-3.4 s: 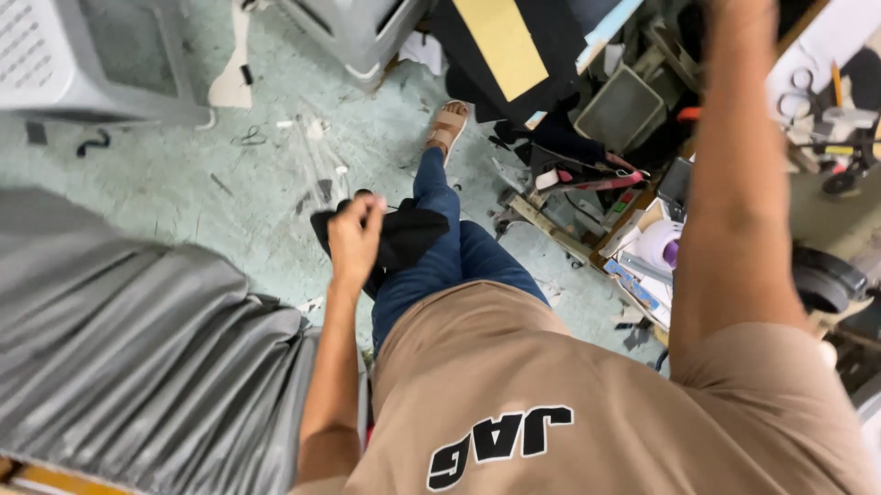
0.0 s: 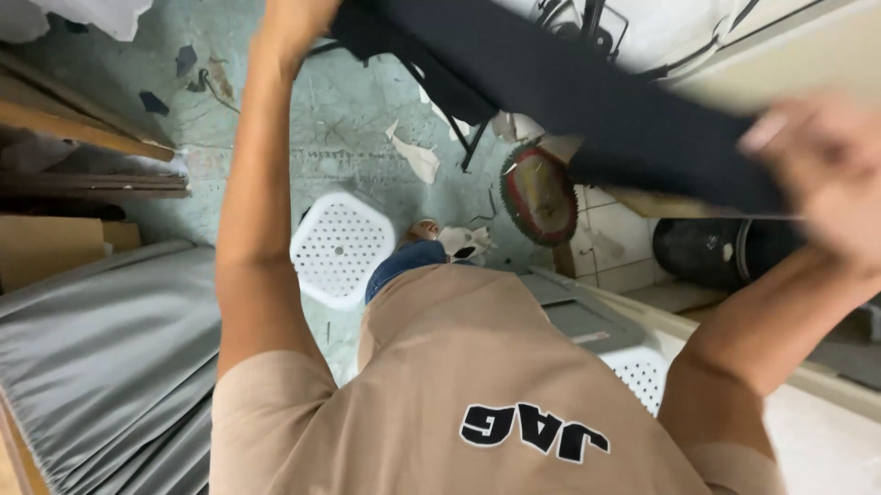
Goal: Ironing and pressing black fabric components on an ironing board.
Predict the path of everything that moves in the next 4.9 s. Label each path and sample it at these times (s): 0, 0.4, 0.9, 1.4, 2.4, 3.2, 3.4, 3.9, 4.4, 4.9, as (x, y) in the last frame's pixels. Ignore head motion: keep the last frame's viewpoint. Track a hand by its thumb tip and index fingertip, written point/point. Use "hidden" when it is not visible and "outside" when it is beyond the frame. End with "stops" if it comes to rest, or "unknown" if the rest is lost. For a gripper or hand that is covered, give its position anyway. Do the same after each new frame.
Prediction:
black fabric panel: (551, 89) (443, 167) (420, 53) outside outside outside outside outside outside outside
left hand: (327, 36)/(349, 7) (283, 64)/(285, 57) outside (413, 15)/outside outside outside outside outside outside outside
right hand: (729, 157)/(728, 168) (551, 246)/(540, 229) (483, 95)/(475, 86) (450, 13)/(452, 10) outside outside outside outside outside outside

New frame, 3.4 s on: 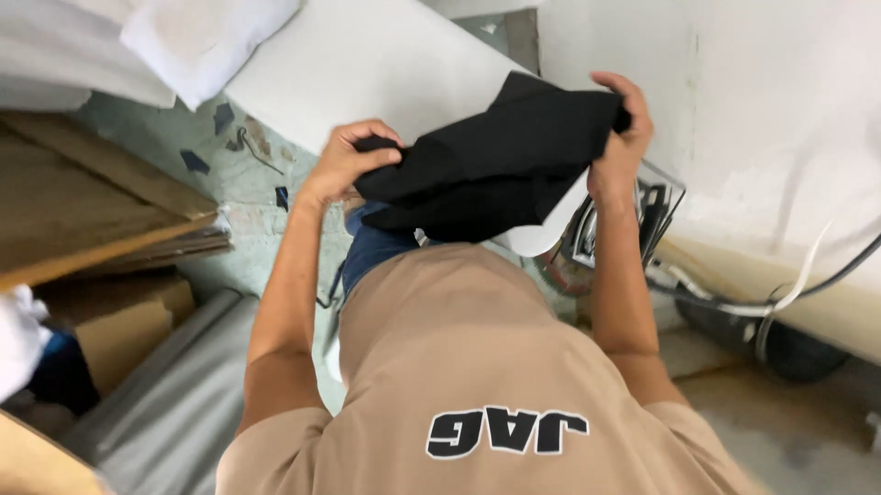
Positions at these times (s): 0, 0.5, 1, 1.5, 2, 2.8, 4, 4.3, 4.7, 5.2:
black fabric panel: (489, 162) (453, 118) (402, 193) (419, 136) (406, 120) (413, 147) (395, 162) (402, 164) (430, 168) (437, 187)
left hand: (396, 145)/(400, 142) (345, 48)/(341, 29) (263, 37)/(267, 30) (406, 8)/outside (466, 135)/(490, 114) (387, 83)/outside (368, 90)/(352, 92) (362, 96)/(353, 99) (344, 104)/(347, 101) (321, 122)/(334, 105)
right hand: (595, 105)/(596, 80) (563, 85)/(560, 80) (563, 231)/(562, 228) (528, 151)/(534, 127) (542, 105)/(549, 114) (500, 131)/(520, 124) (467, 211)/(459, 194) (502, 186)/(483, 178) (508, 143)/(512, 149) (525, 250)/(498, 209)

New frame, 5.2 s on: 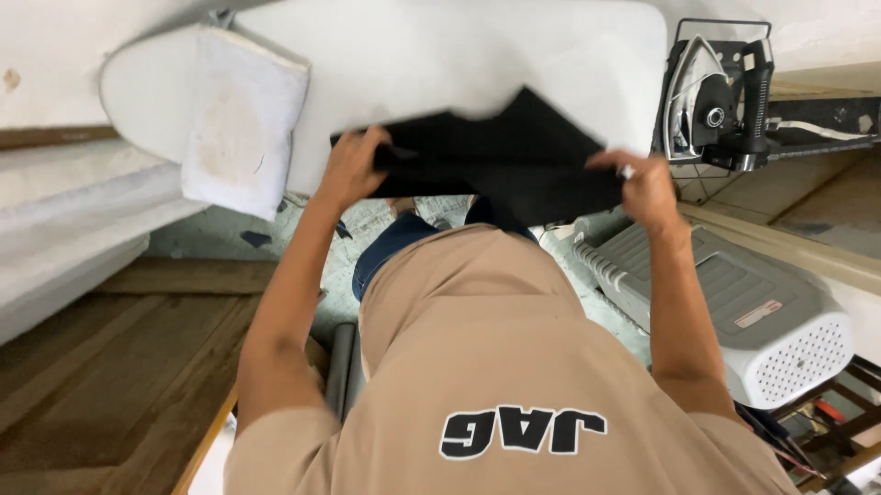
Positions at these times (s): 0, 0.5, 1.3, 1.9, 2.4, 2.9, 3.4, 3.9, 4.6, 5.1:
black fabric panel: (489, 155) (453, 144) (464, 92) (464, 100) (432, 123) stops
steam iron with black handle: (716, 106) (716, 106) (716, 106) (705, 107) (727, 122) (599, 133) (563, 105) (562, 92) (636, 76) (645, 127)
left hand: (378, 168)/(384, 147) (354, 85)/(320, 60) (476, 98)/(472, 49) (466, 113)/(472, 55) (465, 114)/(467, 56) (464, 115)/(465, 55) (463, 114)/(461, 54) (488, 113)/(491, 73) (489, 120)/(493, 73) (487, 122)/(489, 74)
right hand: (636, 189)/(591, 164) (633, 133)/(622, 108) (592, 52)/(610, 42) (715, 93)/(745, 101) (729, 100)/(755, 128) (590, 145)/(631, 140) (557, 98)/(589, 104) (555, 81)/(587, 87) (631, 64)/(663, 72) (651, 137)/(663, 119)

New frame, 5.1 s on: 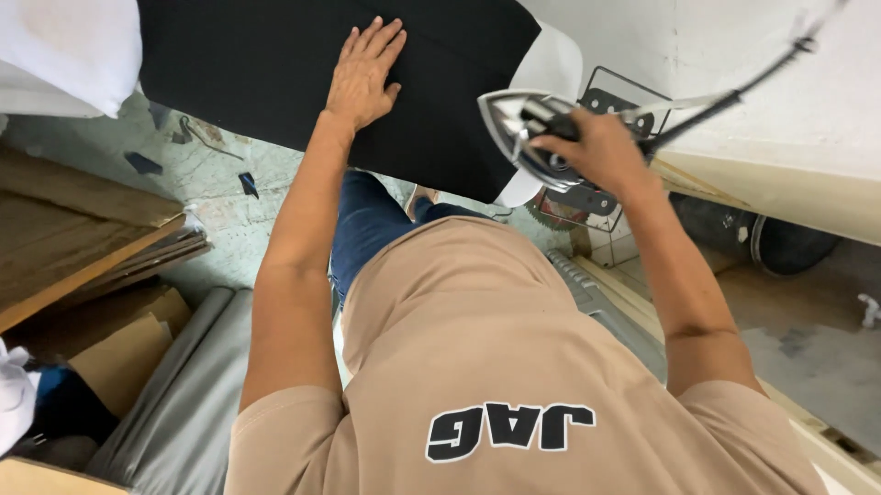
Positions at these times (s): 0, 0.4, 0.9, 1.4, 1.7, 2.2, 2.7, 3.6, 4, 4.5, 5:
steam iron with black handle: (537, 135) (502, 128) (520, 122) (519, 108) (520, 90) (535, 109) (533, 128) (425, 64) (419, 61) (421, 60) (370, 28)
left hand: (395, 86)/(404, 32) (400, 84)/(407, 31) (461, 65)/(517, 27) (461, 55)/outside (443, 36)/outside (429, 95)/(437, 60) (402, 78)/(412, 47) (331, 26)/outside (318, 19)/outside outside outside
right hand: (536, 143)/(555, 133) (495, 127)/(527, 135) (514, 121)/(543, 133) (514, 104)/(551, 124) (518, 81)/(554, 106) (533, 92)/(559, 115) (530, 128)/(556, 134) (406, 58)/(447, 61) (393, 38)/(434, 43) (403, 62)/(426, 44) (364, 16)/(373, 8)

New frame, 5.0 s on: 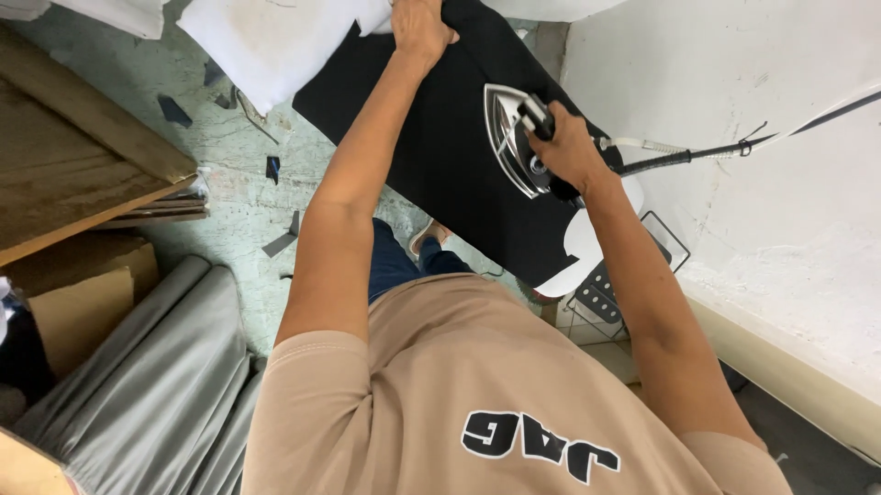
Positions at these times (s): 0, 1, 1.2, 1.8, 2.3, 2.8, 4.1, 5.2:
steam iron with black handle: (523, 138) (490, 100) (484, 89) (484, 86) (496, 66) (496, 57) (530, 172) (477, 56)
left hand: (457, 31)/outside (452, 10)/(431, 2) outside (389, 148)/(385, 119) (399, 143)/(398, 113) (399, 139)/(399, 106) (387, 153)/(389, 121) (389, 150)/(390, 118)
right hand: (527, 132)/(539, 130) (501, 93)/(512, 92) (496, 75)/(504, 74) (495, 64)/(503, 60) (509, 36)/(512, 24) (506, 19)/(509, 6) (540, 164)/(548, 156) outside/(504, 13)

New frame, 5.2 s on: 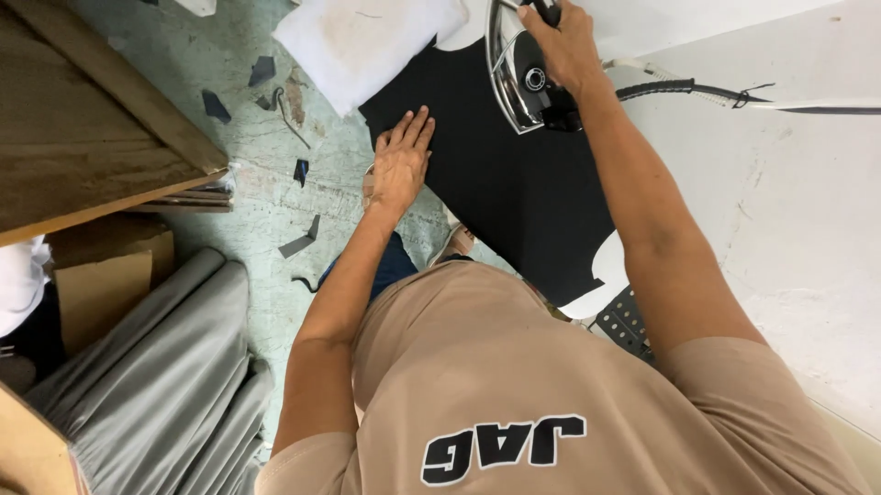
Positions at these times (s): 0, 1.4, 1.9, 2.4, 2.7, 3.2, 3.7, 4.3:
steam iron with black handle: (526, 66) (552, 120) (560, 128) (578, 163) (576, 170) (582, 257) (599, 217) (617, 212)
left hand: (427, 149)/(432, 118) (363, 256)/(366, 255) (369, 190)/(389, 182) (409, 137)/(419, 117) (408, 132)/(421, 116) (416, 116)/(427, 110) (418, 117)/(431, 103) (421, 117)/(433, 105)
right hand: (522, 8)/(557, 29) (546, 87)/(576, 99) (558, 92)/(586, 108) (586, 134)/(611, 147) (584, 140)/(609, 158) (585, 246)/(605, 264) (609, 197)/(628, 217) (616, 201)/(644, 208)

